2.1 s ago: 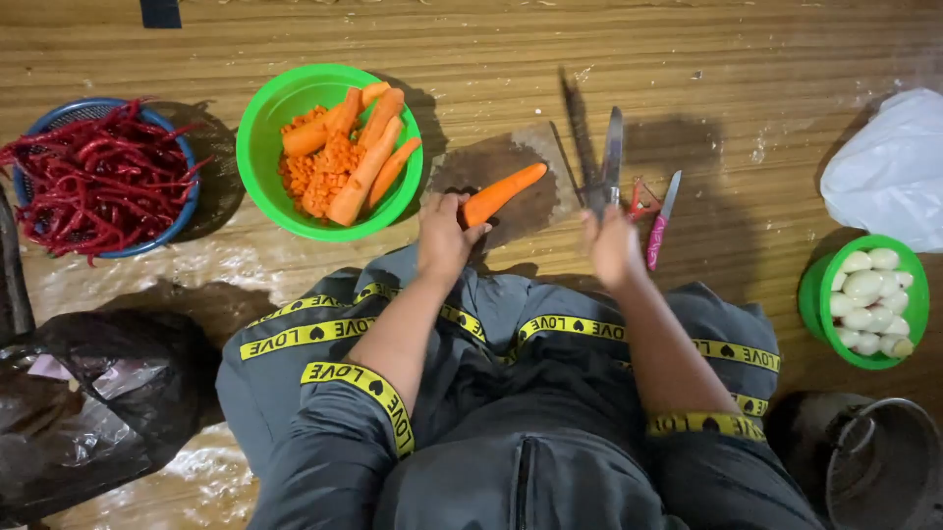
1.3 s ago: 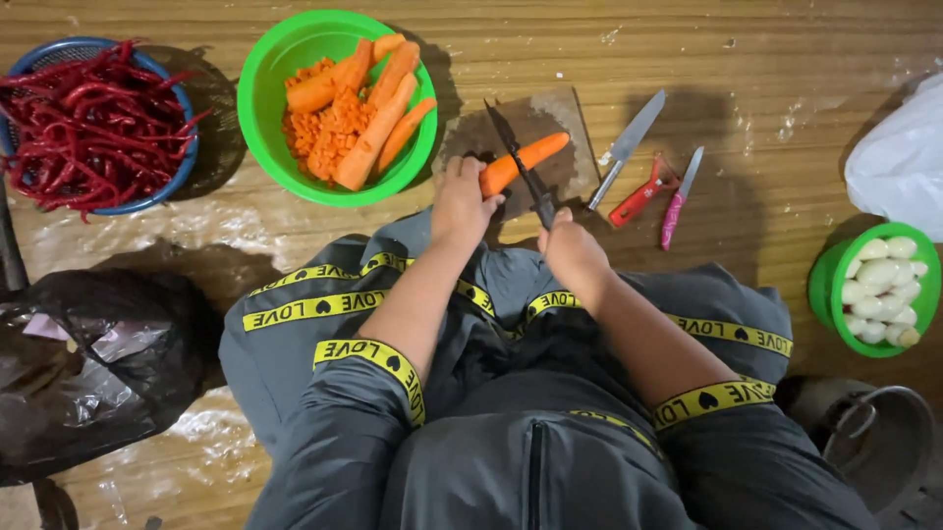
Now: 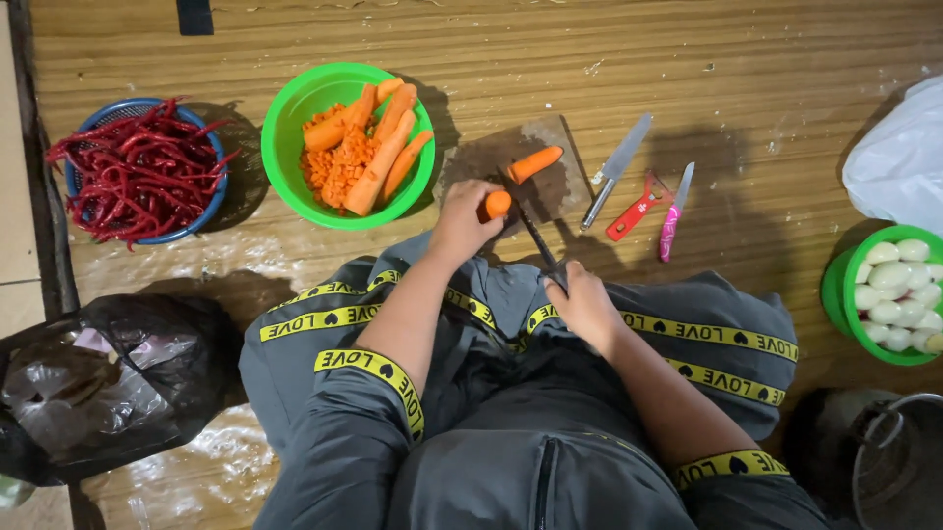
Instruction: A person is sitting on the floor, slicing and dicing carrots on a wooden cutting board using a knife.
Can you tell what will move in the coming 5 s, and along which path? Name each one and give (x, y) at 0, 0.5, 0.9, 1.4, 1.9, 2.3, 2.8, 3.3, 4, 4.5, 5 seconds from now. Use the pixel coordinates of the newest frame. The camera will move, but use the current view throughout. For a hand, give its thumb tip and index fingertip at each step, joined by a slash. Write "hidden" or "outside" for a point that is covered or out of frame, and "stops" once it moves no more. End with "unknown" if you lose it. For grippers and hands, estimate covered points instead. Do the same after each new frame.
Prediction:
black knife: (539, 241) (532, 241) (527, 248) (513, 232) (504, 213) (516, 245) (522, 253) (507, 241) (511, 237) (519, 243) (508, 235)
carrot, thick end: (497, 205) (487, 209) (484, 210) (485, 202) (488, 199) (489, 202) (478, 207) (481, 202) (483, 202) (478, 203) (487, 199)
left hand: (500, 223)/(499, 193) (478, 229)/(482, 182) (487, 211)/(476, 204) (486, 207)/(475, 200) (489, 205)/(475, 198) (489, 208)/(478, 201) (484, 207)/(473, 202) (486, 206)/(475, 201) (486, 200)/(476, 195) (478, 199)/(470, 196) (487, 200)/(479, 197)
right hand: (545, 284)/(564, 287) (542, 283)/(561, 284) (538, 288)/(557, 286) (530, 273)/(553, 264) (515, 258)/(534, 249) (528, 284)/(548, 274) (536, 291)/(557, 279) (523, 280)/(545, 268) (531, 280)/(550, 267) (537, 287)/(559, 275) (521, 271)/(543, 260)

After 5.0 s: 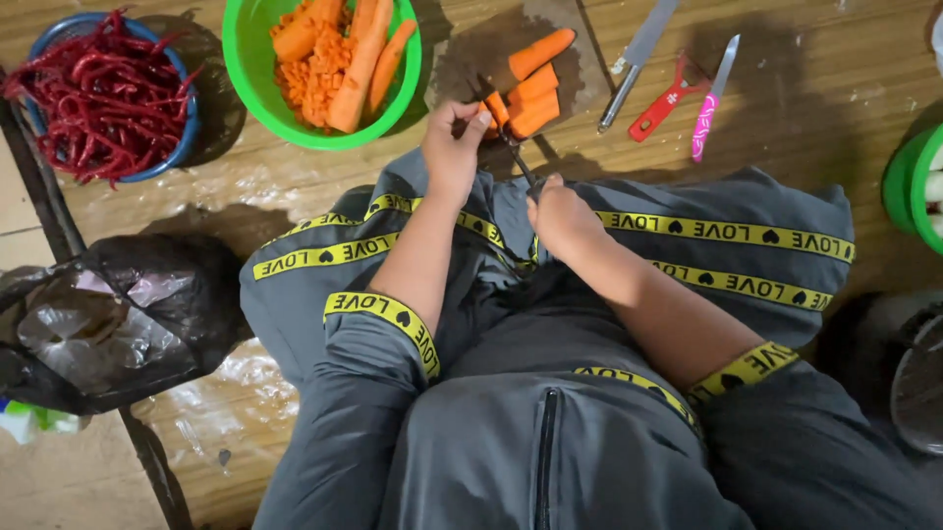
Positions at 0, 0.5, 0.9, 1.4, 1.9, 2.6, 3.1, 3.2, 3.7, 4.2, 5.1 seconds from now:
black knife: (517, 156) (519, 168) (523, 165) (518, 168) (514, 172) (566, 111) (672, 53) stops
carrot, thick end: (491, 113) (485, 106) (481, 117) (483, 125) (485, 125) (469, 112) (462, 89) (469, 100) (478, 113) (488, 114) (492, 113)
carrot, tapered end: (541, 53) (541, 53) (541, 53) (541, 53) (541, 53) (541, 53) (541, 53) (541, 53) (541, 53) (535, 20) (366, 134)
left hand: (490, 116)/(481, 112) (481, 110)/(472, 109) (477, 115)/(468, 110) (483, 118)/(474, 116) (484, 122)/(473, 118) (487, 122)/(465, 99) (460, 97)/(458, 73) (464, 112)/(464, 85) (464, 142)/(467, 105) (475, 137)/(470, 88) (506, 143)/(479, 77)
right hand: (534, 197)/(559, 182) (546, 219)/(570, 209) (550, 218)/(574, 201) (545, 223)/(575, 205) (530, 213)/(557, 195) (573, 171)/(591, 185) (662, 91)/(690, 80) (659, 93)/(687, 79) (518, 141)/(509, 98) (539, 47)/(544, 9) (625, 107)/(649, 85)

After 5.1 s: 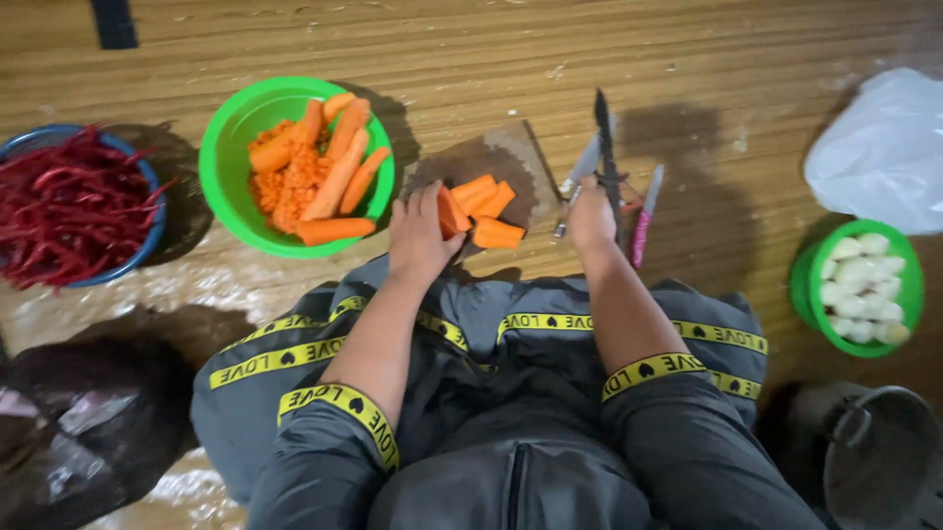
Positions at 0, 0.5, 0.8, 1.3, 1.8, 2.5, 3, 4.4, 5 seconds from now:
large silver knife: (581, 174) (491, 183) (502, 133) (465, 233) (438, 245) (425, 241) (422, 240) (456, 209) (449, 208)
wooden cutting board: (482, 185) (482, 185) (482, 185) (463, 187) (453, 189) stops
carrot, thick end: (451, 212) (446, 209) (452, 203) (427, 228) (421, 231) (421, 235) (418, 235) (449, 219) (446, 219)
flat carrot slices: (491, 209) (481, 208) (485, 184) (457, 189) stops
left hand: (464, 239)/(439, 183) (462, 237)/(430, 181) (465, 232)/(436, 174) (415, 239)/(402, 224) (413, 243)/(403, 229) (412, 244)/(404, 232) (408, 243)/(402, 231) (439, 232)/(433, 228) (435, 225)/(435, 231)
right hand: (565, 205)/(583, 188) (491, 245)/(514, 205) (489, 187)/(517, 163) (486, 256)/(495, 254) (460, 271)/(467, 256) (452, 272)/(458, 254) (451, 266)/(454, 251) (477, 242)/(487, 226) (474, 242)/(481, 222)

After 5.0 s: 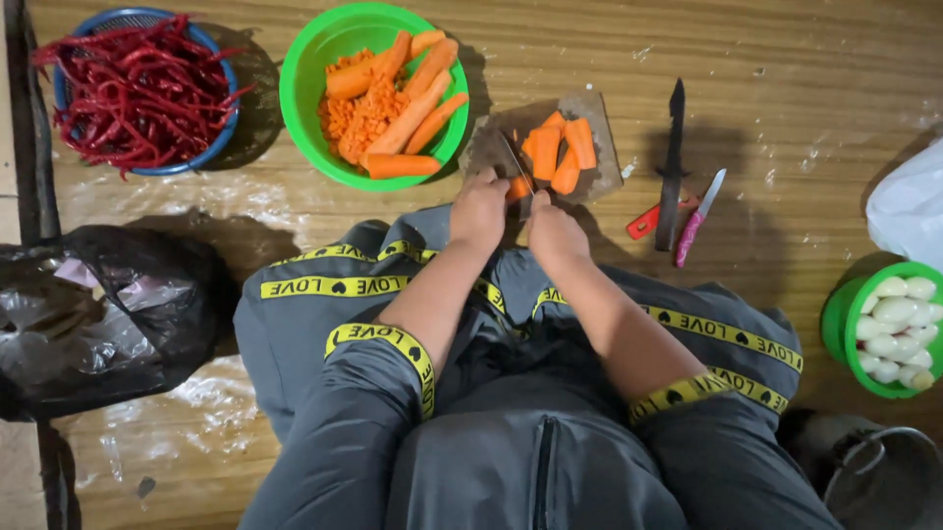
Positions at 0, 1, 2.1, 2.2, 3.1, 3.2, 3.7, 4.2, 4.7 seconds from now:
large silver knife: (526, 177) (519, 177) (510, 184) (497, 186) (499, 183) (499, 182) (500, 178) (519, 174) (542, 175)
wooden cutting board: (542, 153) (542, 153) (542, 153) (542, 153) (542, 153) (542, 153) (542, 153) (543, 158) (565, 151)
carrot, thick end: (517, 188) (512, 192) (501, 199) (501, 195) (491, 194) (487, 194) (488, 195) hidden hidden
left hand: (505, 192)/(503, 198) (509, 199)/(496, 201) (491, 197)/(491, 206) (488, 188)/(493, 199) (484, 197)/(486, 198) (481, 203)/(481, 196) (482, 200)/(477, 202) (490, 188)/(486, 195) (505, 161)/(519, 134)
right hand: (536, 218)/(545, 201) (533, 203)/(544, 204) (516, 215)/(524, 209) (517, 214)/(520, 204) (505, 207)/(515, 209) (508, 205)/(516, 209) (511, 217)/(517, 205) (531, 197)/(540, 200) (552, 201)/(547, 172)

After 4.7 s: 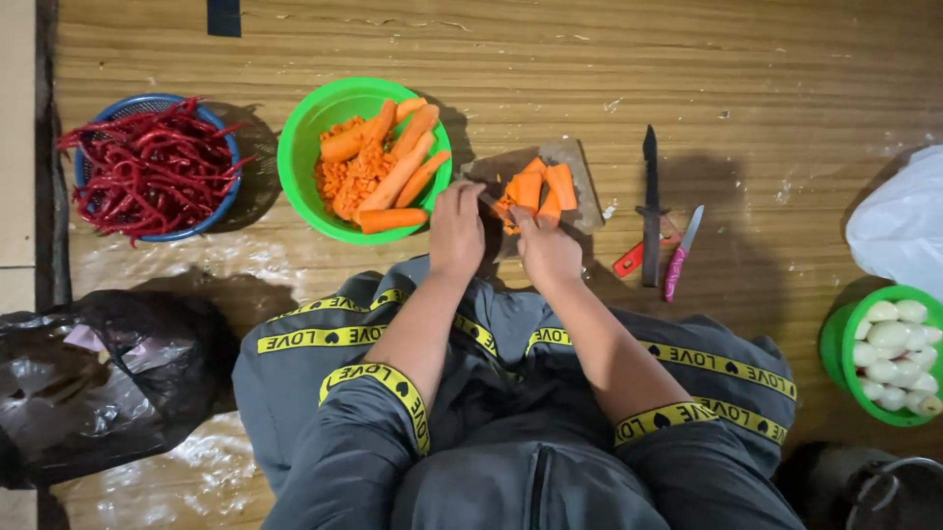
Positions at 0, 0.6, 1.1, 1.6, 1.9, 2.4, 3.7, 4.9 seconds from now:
large silver knife: (514, 218) (577, 179) (548, 170) (505, 232) (497, 232) (494, 232) (482, 237) (507, 243)
flat carrot slices: (541, 190) (539, 194) (517, 196) (461, 144) stops
left hand: (475, 209)/(485, 184) (463, 212)/(479, 187) (472, 245)/(471, 229) (484, 244)/(470, 222) (483, 244)/(471, 225) (481, 244)/(472, 222) (477, 240)/(466, 226) (481, 233)/(465, 221)
right hand: (526, 241)/(518, 215) (561, 203)/(577, 193) (534, 209)/(542, 209) (522, 256)/(529, 252) (517, 264)/(523, 255) (519, 256)/(524, 246) (501, 280)/(507, 259) (524, 259)/(531, 266)

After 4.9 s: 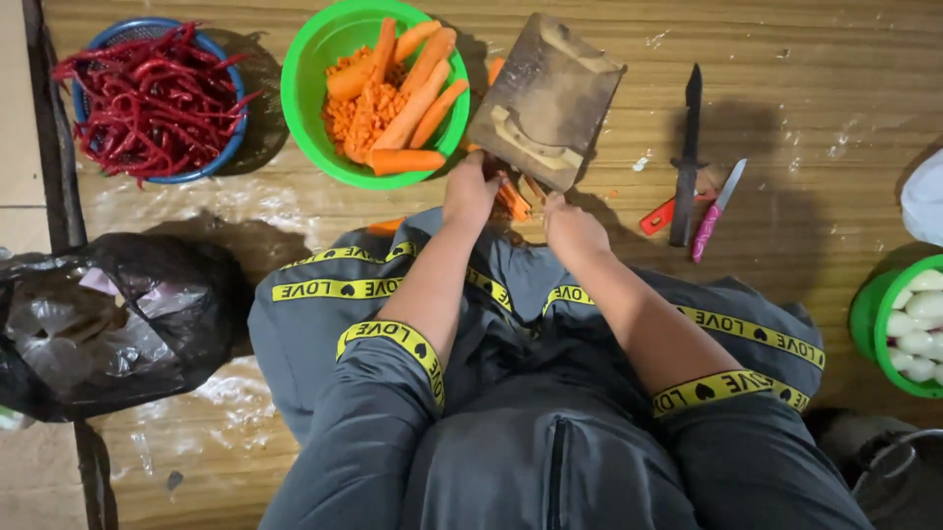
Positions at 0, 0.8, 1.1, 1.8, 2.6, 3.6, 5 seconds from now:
large silver knife: (536, 193) (560, 116) (758, 43) (750, 139) (682, 95) stops
wooden cutting board: (547, 102) (559, 82) (644, 40) (673, 63) (658, 59) stops
bunch of carrot sticks: (511, 199) (509, 199) (509, 199) (509, 199) (509, 199) (501, 183) (500, 174)
left hand: (507, 181)/(489, 167) (508, 173)/(498, 154) (511, 165)/(517, 155) (464, 175)/(445, 158) (463, 148)/(450, 120) (383, 196)/(384, 204) (478, 168)/(467, 138)
right hand: (552, 211)/(559, 219) (560, 164)/(571, 144) (705, 67)/(712, 50) (729, 140)/(728, 142) (529, 82)/(545, 47) (509, 203)/(524, 171) (517, 190)/(513, 169)

